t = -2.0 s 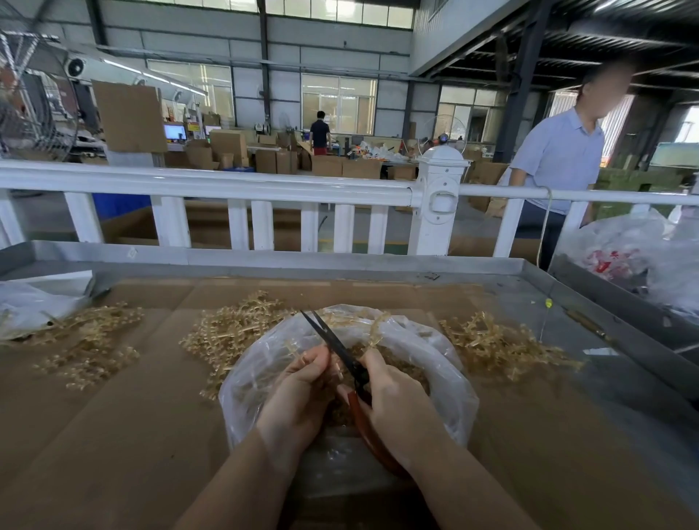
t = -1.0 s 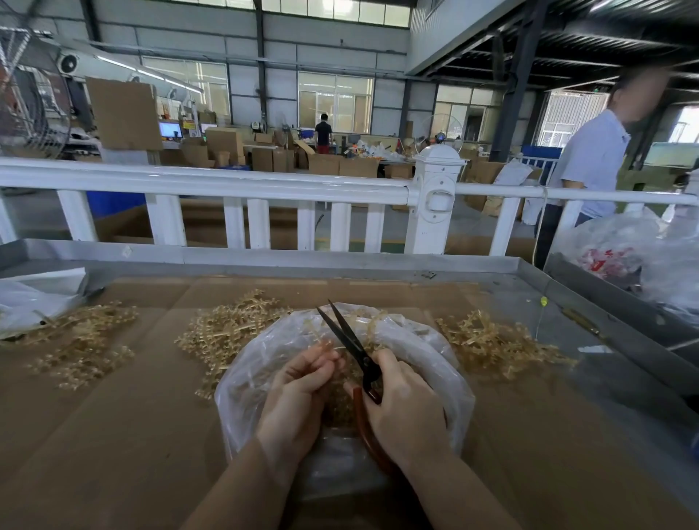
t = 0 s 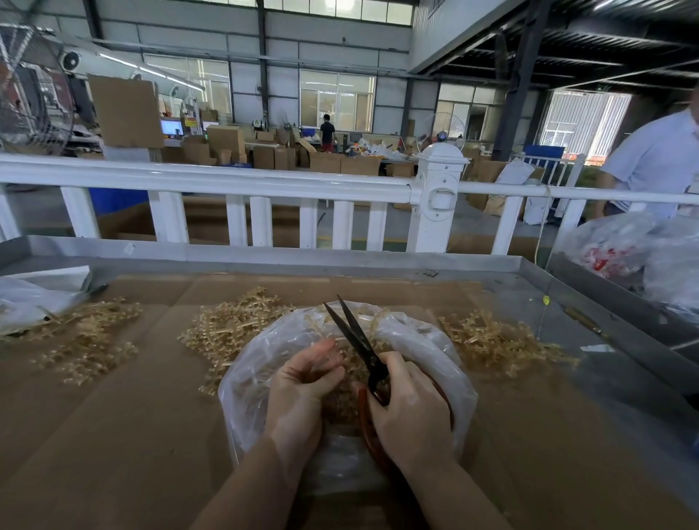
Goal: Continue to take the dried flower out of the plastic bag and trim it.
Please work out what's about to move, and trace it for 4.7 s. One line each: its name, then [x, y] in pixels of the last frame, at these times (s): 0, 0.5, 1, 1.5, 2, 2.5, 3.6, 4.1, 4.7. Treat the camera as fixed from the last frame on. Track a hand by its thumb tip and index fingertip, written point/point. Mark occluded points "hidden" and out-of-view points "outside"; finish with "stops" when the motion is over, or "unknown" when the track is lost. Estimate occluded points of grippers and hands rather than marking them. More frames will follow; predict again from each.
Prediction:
scissors with red-brown handles: [375, 366] [384, 353] [380, 349] [372, 367] [371, 381] [368, 382] [373, 381] stops
small golden dried flower sprig: [343, 353] [347, 354] [356, 360] [342, 355] [329, 360] [332, 359] [328, 356] [321, 349] [316, 346]
left hand: [345, 376]/[338, 342] [348, 382]/[340, 345] [355, 391]/[356, 352] [340, 376]/[330, 344] [328, 365]/[318, 337] [330, 368]/[322, 349] [335, 367]/[318, 350] [334, 369]/[303, 354] [322, 355]/[308, 349]
right hand: [360, 389]/[371, 368] [370, 366]/[374, 343] [365, 357]/[370, 338] [345, 389]/[365, 372] [347, 408]/[364, 376] [341, 404]/[361, 381] [347, 401]/[367, 377] stops

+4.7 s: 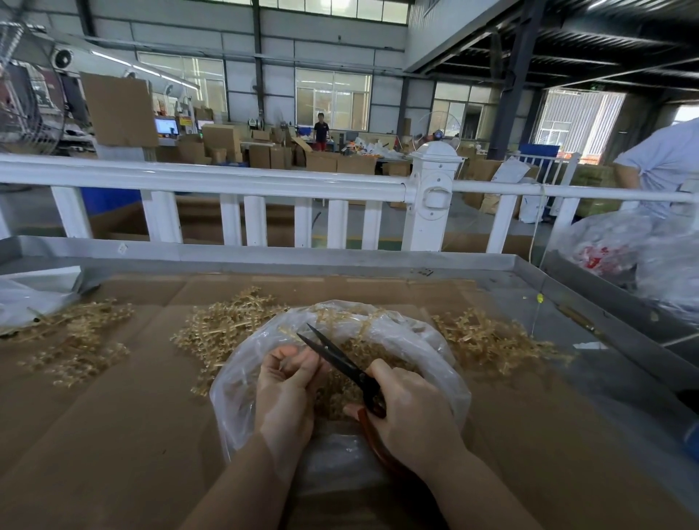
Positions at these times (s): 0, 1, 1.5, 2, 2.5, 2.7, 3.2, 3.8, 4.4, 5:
small golden dried flower sprig: [308, 346] [304, 345] [323, 352] [325, 361] [322, 364] [325, 366] stops
left hand: [314, 355]/[299, 349] [315, 357]/[298, 356] [324, 359]/[315, 336] [316, 352]/[326, 350] [315, 354]/[323, 347] [318, 355]/[327, 355] [319, 354]/[327, 362] [323, 352]/[328, 357] [328, 353]/[335, 362] [327, 350]/[332, 363]
right hand: [342, 403]/[360, 375] [339, 402]/[362, 382] [343, 390]/[361, 370] [338, 395]/[359, 377] [335, 393]/[355, 369] [332, 390]/[352, 368] stops

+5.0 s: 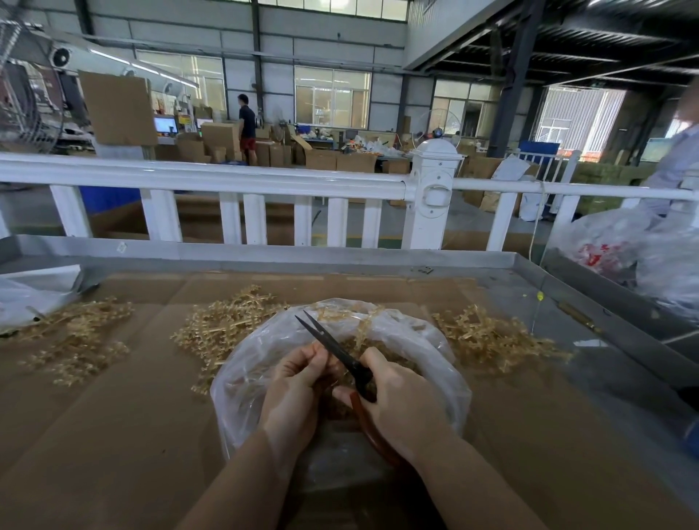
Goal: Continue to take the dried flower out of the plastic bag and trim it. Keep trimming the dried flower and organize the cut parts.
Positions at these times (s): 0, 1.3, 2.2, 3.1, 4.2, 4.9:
scissors with red-brown handles: [360, 373] [361, 374] [384, 358] [393, 358] [378, 359] [373, 365]
small golden dried flower sprig: [331, 363] [330, 361] [338, 332] [343, 258] hidden hidden
left hand: [327, 348]/[333, 361] [324, 349]/[331, 358] [327, 321]/[326, 313] [331, 268]/[319, 242] [260, 338]/[272, 314] [257, 349]/[257, 339]
right hand: [330, 388]/[355, 376] [331, 388]/[354, 374] [359, 370]/[381, 359] [369, 361]/[386, 355] [359, 370]/[378, 369] [357, 385]/[371, 368]

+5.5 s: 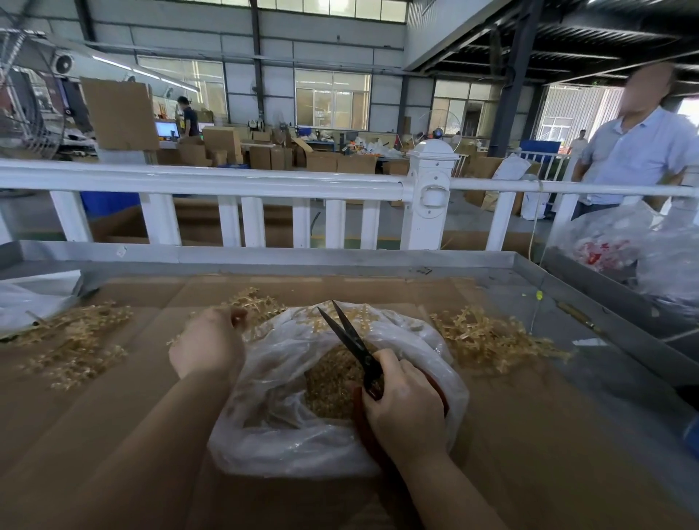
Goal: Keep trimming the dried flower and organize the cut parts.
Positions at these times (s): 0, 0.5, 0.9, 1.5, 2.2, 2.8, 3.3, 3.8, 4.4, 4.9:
bunch of golden dried flower sprigs: [239, 314] [270, 285] [320, 356] [323, 359] [328, 370] [328, 374] [328, 382] [332, 391] [324, 366] [317, 359]
left hand: [228, 319]/[244, 308] [249, 279]/[260, 280] [335, 365]/[316, 353] [329, 365]/[288, 339] [305, 356]/[302, 337] [307, 351]/[309, 330] [334, 378]/[310, 357] [364, 373]/[327, 349] [322, 356]/[318, 356] [335, 356]/[326, 360]

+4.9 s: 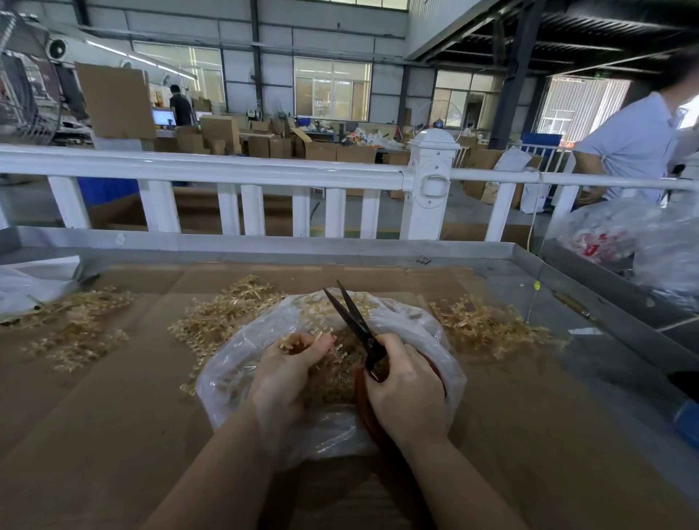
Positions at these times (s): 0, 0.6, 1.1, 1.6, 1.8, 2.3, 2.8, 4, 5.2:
scissors with red-brown handles: [374, 349] [370, 349] [358, 358] stops
bunch of golden dried flower sprigs: [318, 345] [299, 317] [296, 321] [299, 327] [300, 327] [301, 331] [307, 337] [310, 344] [315, 347]
left hand: [336, 342]/[326, 346] [316, 320]/[312, 318] [310, 326]/[309, 326] [315, 328]/[315, 326] [316, 328]/[318, 327] [317, 329]/[317, 327] [324, 328]/[333, 333] [317, 339]/[303, 337] [328, 336]/[333, 334]
right hand: [362, 365]/[369, 345] [346, 367]/[365, 347] [333, 377]/[351, 355] [330, 371]/[348, 356] [327, 372]/[348, 356] [326, 372]/[347, 354] [324, 365]/[348, 353] [327, 366]/[353, 360] [328, 369]/[353, 361]

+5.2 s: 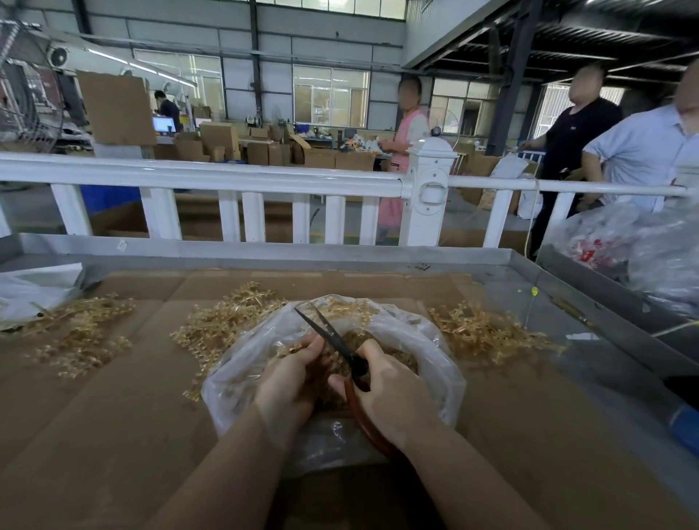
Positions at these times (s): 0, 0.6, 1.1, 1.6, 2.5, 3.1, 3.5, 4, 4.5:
left hand: [329, 342]/[334, 339] [327, 340]/[331, 340] [332, 346]/[337, 346] [331, 348]/[337, 345] [336, 351]/[344, 344] [337, 350]/[345, 349] [321, 334]/[332, 337] [328, 334]/[341, 336] [329, 346]/[338, 341]

